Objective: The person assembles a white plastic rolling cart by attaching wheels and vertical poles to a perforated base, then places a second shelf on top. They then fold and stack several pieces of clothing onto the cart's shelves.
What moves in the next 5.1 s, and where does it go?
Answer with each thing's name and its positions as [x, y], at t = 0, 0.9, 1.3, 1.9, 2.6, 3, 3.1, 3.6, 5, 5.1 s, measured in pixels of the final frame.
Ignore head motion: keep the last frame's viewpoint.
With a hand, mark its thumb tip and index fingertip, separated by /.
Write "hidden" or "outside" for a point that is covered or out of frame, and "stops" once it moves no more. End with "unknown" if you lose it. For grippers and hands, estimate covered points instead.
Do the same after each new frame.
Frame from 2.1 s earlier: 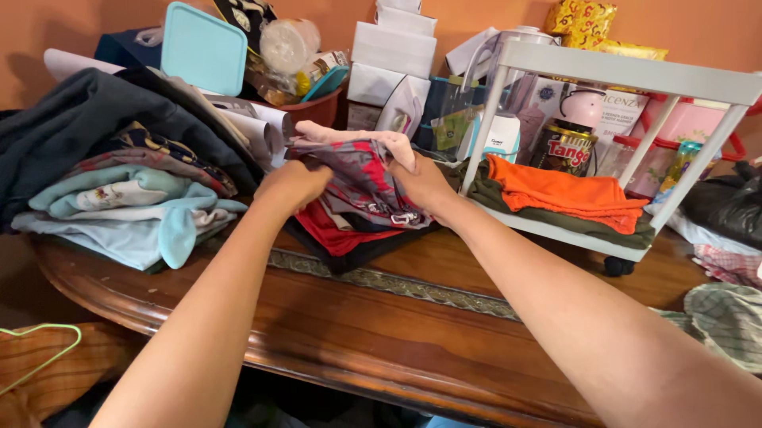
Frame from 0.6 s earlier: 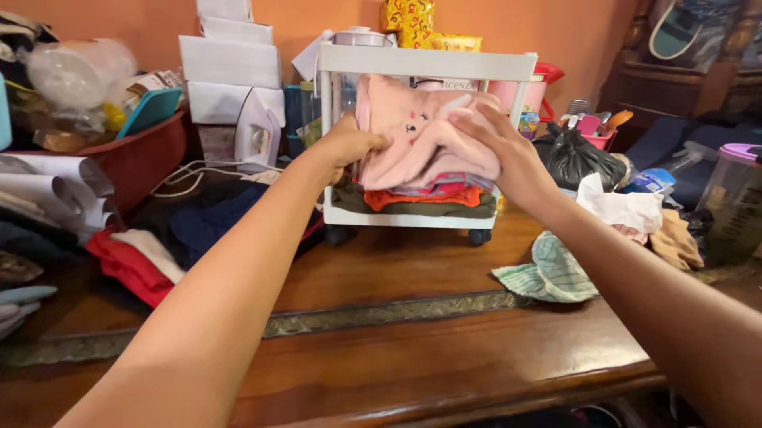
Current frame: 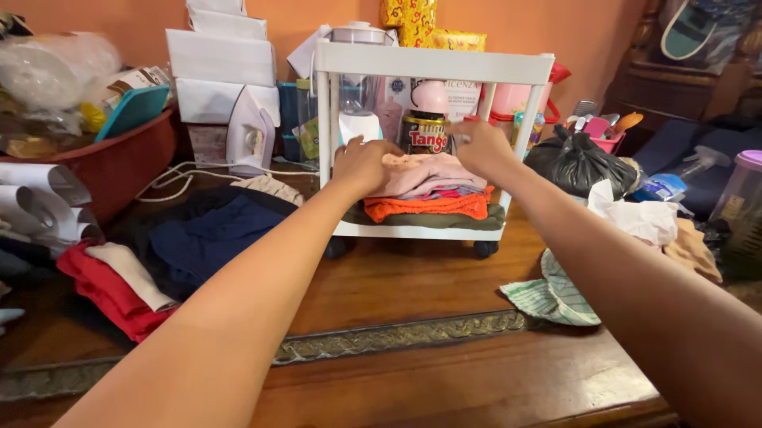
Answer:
folded pink and gray-red clothes: [429, 176] [413, 176] stops
folded navy and black clothes: [208, 238] [208, 238] [208, 238] [194, 221] [173, 221] [202, 239] [211, 223] [290, 246] [431, 150] [430, 143]
left hand: [385, 172]/[396, 151] [388, 208]/[392, 185] [106, 209]/[108, 207] [125, 273]/[117, 254] [101, 183]/[147, 207] [138, 177]/[162, 179] [149, 160]/[177, 167] [113, 179]/[225, 182] [365, 123]/[355, 95] [368, 116]/[344, 84]
right hand: [458, 150]/[444, 134] [423, 196]/[414, 162] [198, 294]/[191, 243] [189, 261]/[197, 238] [184, 229]/[187, 213] [280, 231]/[275, 260] [292, 231]/[267, 273] [346, 234]/[334, 233] [494, 117]/[480, 102] [490, 111]/[471, 102]

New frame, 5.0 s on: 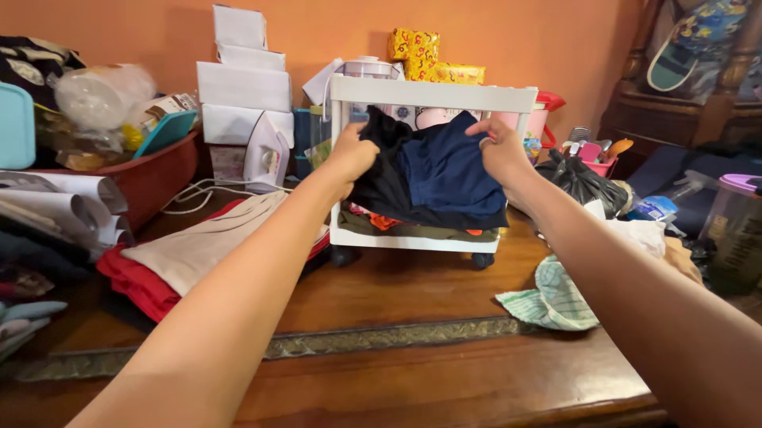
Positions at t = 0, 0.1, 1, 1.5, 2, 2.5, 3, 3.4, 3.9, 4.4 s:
folded navy and black clothes: [431, 170] [429, 164] [411, 190] stops
folded beige, red and black clothes: [202, 252] [202, 252] [202, 252] [202, 252] [211, 262] [185, 286] [311, 320] [319, 336] [308, 344] [333, 181]
left hand: [375, 146]/[366, 123] [377, 141]/[357, 114] [417, 191]/[406, 176] [234, 210]/[231, 207] [123, 276]/[129, 284] [53, 275]/[133, 276] [204, 235]/[213, 267] [243, 262]/[241, 287] [217, 265]/[245, 284] [192, 103]/[244, 122]
right hand: [483, 142]/[472, 130] [481, 137]/[464, 130] [425, 186]/[426, 176] [327, 243]/[320, 235] [132, 373]/[144, 267] [244, 316]/[205, 284] [430, 292]/[416, 263] [432, 278]/[437, 308] [394, 319]/[387, 294] [447, 161]/[432, 142]

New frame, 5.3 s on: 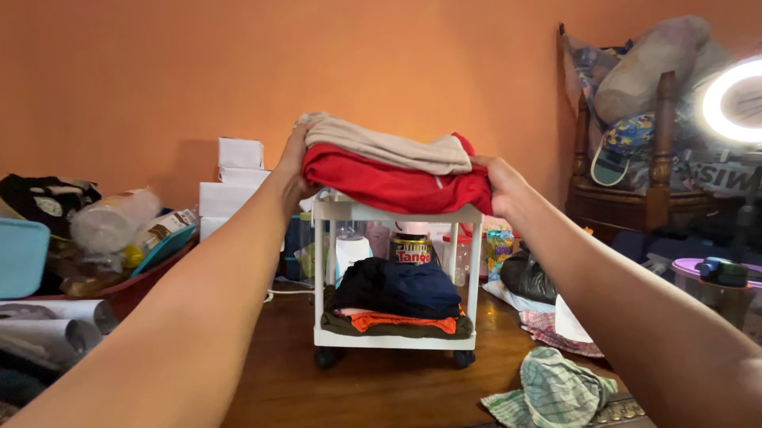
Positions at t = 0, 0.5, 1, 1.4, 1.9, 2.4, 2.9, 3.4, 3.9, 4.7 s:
folded beige, red and black clothes: [393, 166] [401, 190] [243, 206] [243, 206] [243, 206] [243, 206] [243, 206] [243, 206] [243, 206] hidden
white two-tier rolling cart: [396, 273] [396, 273] [396, 273] [367, 283] [265, 290] [230, 275] [232, 262] stops
green striped cloth: [554, 390] [554, 390] [554, 390] [554, 390] [554, 390] [554, 390] [554, 390] [554, 390] [554, 390] outside
left hand: [312, 121]/[334, 128] [323, 157]/[336, 178] [294, 251]/[323, 273] [279, 271]/[296, 296] [212, 332]/[156, 312] [224, 353]/[158, 326] [227, 334]/[167, 312] [234, 329]/[177, 309] [269, 311]/[216, 293] [611, 364]/[590, 353]
right hand: [468, 157]/[455, 161] [487, 169]/[482, 175] [477, 293]/[478, 281] [433, 330]/[461, 303] [329, 355]/[369, 307] [289, 357]/[323, 307] [298, 347]/[314, 298] [299, 357]/[304, 314] [350, 382]/[341, 377] outside

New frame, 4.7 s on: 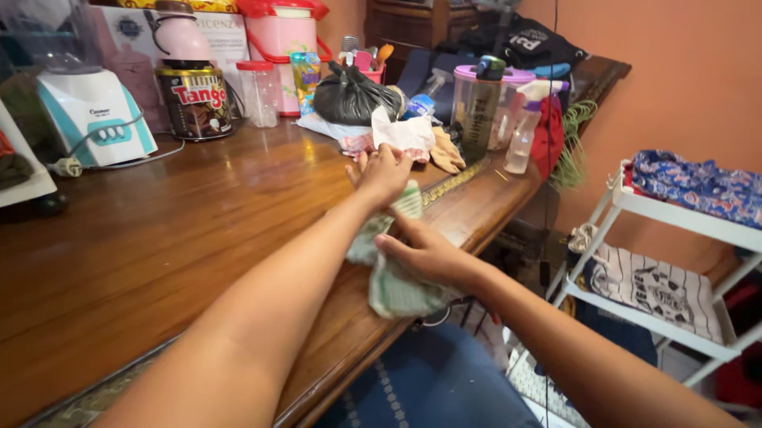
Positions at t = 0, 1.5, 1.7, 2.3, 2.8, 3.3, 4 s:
green striped cloth: [399, 256] [517, 201] [521, 192] [539, 173] stops
folded clothes stack with blue patterned top: [702, 184] [702, 184] [702, 184] [702, 184] [702, 184] [702, 184] [747, 204]
left hand: [408, 156]/[392, 152] [513, 180]/[500, 165] [501, 178]/[479, 153] [501, 152]/[494, 135] [640, 175]/[646, 145] [710, 248]/[721, 216] [679, 250]/[733, 198]
right hand: [380, 245]/[376, 218] [503, 181]/[508, 160] [570, 185]/[570, 163] outside outside outside outside

